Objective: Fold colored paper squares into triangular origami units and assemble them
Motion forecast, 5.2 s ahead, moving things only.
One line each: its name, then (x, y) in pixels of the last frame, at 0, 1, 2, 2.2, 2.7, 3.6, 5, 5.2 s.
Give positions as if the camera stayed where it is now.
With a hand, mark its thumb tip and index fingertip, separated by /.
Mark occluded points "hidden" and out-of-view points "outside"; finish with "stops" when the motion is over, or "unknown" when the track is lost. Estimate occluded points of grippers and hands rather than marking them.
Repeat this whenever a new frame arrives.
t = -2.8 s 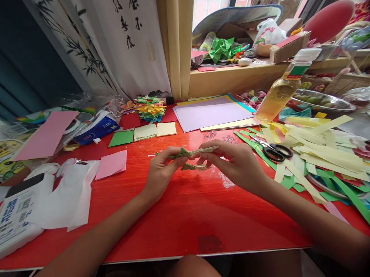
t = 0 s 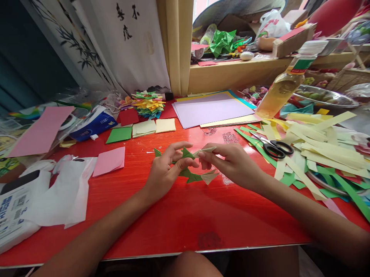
green and cream origami ring: (190, 173) (199, 213) (196, 170) (197, 169) (197, 175) (198, 163) stops
cream triangular origami unit: (205, 151) (217, 183) (188, 146) (189, 145) (187, 151) (183, 150) stops
green triangular origami unit: hidden (178, 158) (202, 142) (201, 142) (196, 154) (202, 145) stops
left hand: (192, 159)/(192, 147) (209, 187)/(193, 190) (192, 156)/(187, 151) (192, 156)/(190, 149) (193, 155)/(191, 156) (189, 153)/(189, 151) stops
right hand: (201, 154)/(202, 166) (179, 160)/(175, 158) (205, 139)/(202, 143) (203, 142)/(199, 142) (198, 154)/(197, 154) (203, 150)/(197, 144) (202, 150)/(198, 153) (202, 150)/(198, 153)

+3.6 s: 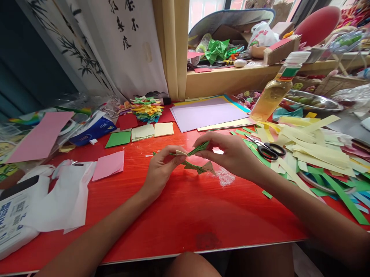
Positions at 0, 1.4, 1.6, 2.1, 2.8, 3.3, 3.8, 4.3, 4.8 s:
green and cream origami ring: (195, 165) (194, 166) (194, 166) (193, 166) (194, 167) (194, 167) (193, 168) (194, 171) (194, 174)
left hand: (187, 156)/(186, 155) (186, 156)/(187, 156) (186, 156)/(187, 156) (186, 157)/(187, 157) (185, 156)/(184, 155) (184, 156)/(185, 156) (185, 155)/(185, 155) (188, 159)/(187, 153) (188, 158)/(188, 147)
right hand: (200, 153)/(194, 147) (198, 153)/(195, 156) (198, 153)/(195, 156) (198, 154)/(195, 155) (199, 152)/(197, 156) (199, 152)/(196, 157) (197, 154)/(195, 155) (196, 151)/(196, 160) (196, 148)/(198, 163)

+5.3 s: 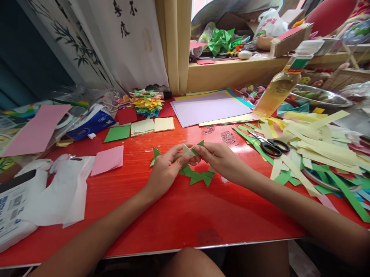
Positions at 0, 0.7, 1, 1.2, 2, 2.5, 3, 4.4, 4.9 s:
green and cream origami ring: (195, 174) (200, 191) (200, 191) (200, 191) (199, 191) (188, 187) (199, 160) (199, 160) (199, 167)
cream triangular origami unit: (187, 151) (183, 176) (183, 176) (183, 176) (185, 177) (180, 160) hidden hidden hidden
green triangular origami unit: (198, 147) (190, 168) (190, 168) (190, 168) (192, 170) (190, 161) (184, 148) (185, 148) (186, 146)
green triangular origami unit: (156, 155) (159, 159) (185, 150) (191, 155) (199, 147) (204, 135) (203, 141) (204, 151) (204, 141)
left hand: (191, 156)/(196, 148) (163, 148)/(161, 151) (186, 151)/(187, 148) (190, 155)/(188, 151) (192, 166)/(188, 158) (188, 164)/(187, 159) (186, 149)/(181, 148) (184, 149)/(179, 147) (186, 154)/(187, 144)
right hand: (195, 147)/(198, 164) (199, 141)/(201, 155) (194, 150)/(189, 152) (194, 152)/(190, 157) (200, 145)/(196, 139) (206, 135)/(205, 136) (204, 144)/(200, 141) (205, 149)/(198, 154) (202, 145)/(199, 145)

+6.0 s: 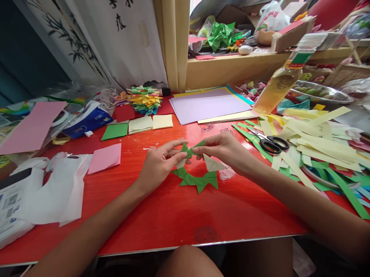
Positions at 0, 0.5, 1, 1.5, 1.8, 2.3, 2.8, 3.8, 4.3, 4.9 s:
green and cream origami ring: (197, 173) (184, 149) (189, 146) (192, 147) (191, 147) (191, 146) (190, 147) (179, 149) (138, 79) (140, 88)
cream triangular origami unit: (181, 162) (168, 144) hidden hidden hidden hidden hidden hidden hidden hidden
green triangular origami unit: (186, 150) (166, 133) (167, 139) hidden hidden hidden hidden hidden hidden hidden
green triangular origami unit: (199, 146) (178, 127) (177, 133) (178, 142) (178, 142) (176, 143) (177, 145) hidden hidden hidden
left hand: (187, 154)/(186, 142) (170, 135)/(170, 133) (179, 142)/(176, 138) (181, 146)/(181, 144) (181, 146)/(180, 143) (181, 147)/(182, 143) (180, 150)/(181, 145) (169, 135)/(170, 141) (130, 83)/(129, 84) (125, 105)/(123, 109)
right hand: (194, 150)/(196, 157) (202, 137)/(193, 131) (201, 140)/(193, 142) (204, 141)/(193, 139) (205, 142)/(192, 139) (206, 149)/(190, 145) (204, 148)/(191, 147) (199, 136)/(192, 139) (199, 139)/(194, 139) (197, 144)/(192, 143)

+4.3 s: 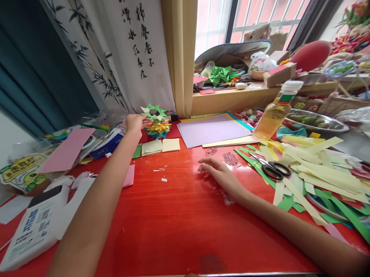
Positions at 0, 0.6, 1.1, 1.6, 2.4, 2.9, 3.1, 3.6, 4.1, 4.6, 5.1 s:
green paper squares: hidden hidden hidden (132, 151) (134, 151) (135, 150) (135, 151) (131, 147) (201, 193) (199, 194) (198, 193)
left hand: (147, 116)/(147, 117) (143, 133)/(140, 136) (134, 157)/(136, 152) (130, 153)/(135, 145) (129, 154)/(137, 150) (134, 157)/(136, 153) (133, 156)/(136, 153) (127, 147)/(133, 141) (194, 202)/(193, 195) (138, 156)/(140, 152) (139, 157)/(141, 150)
right hand: (204, 164)/(199, 164) (202, 169)/(198, 168) (201, 171)/(196, 170) (201, 172)/(196, 172) (200, 174)/(196, 176) (199, 176)/(195, 179) (199, 176)/(195, 179) (199, 174)/(195, 177) (198, 181)/(194, 179) (198, 181)/(196, 180) (199, 181)/(197, 180)

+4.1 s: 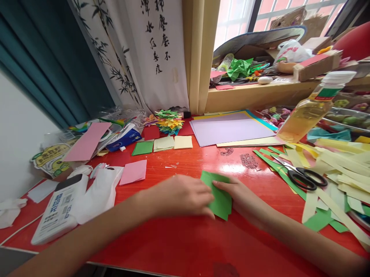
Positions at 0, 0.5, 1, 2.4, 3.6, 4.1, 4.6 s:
green paper squares: (216, 195) (213, 195) (212, 194) (209, 182) stops
left hand: (208, 204)/(207, 196) (150, 151)/(152, 147) (151, 152)/(153, 145) (143, 153)/(154, 150) (143, 151)/(148, 146) (144, 147)/(143, 147) (141, 140)/(139, 142)

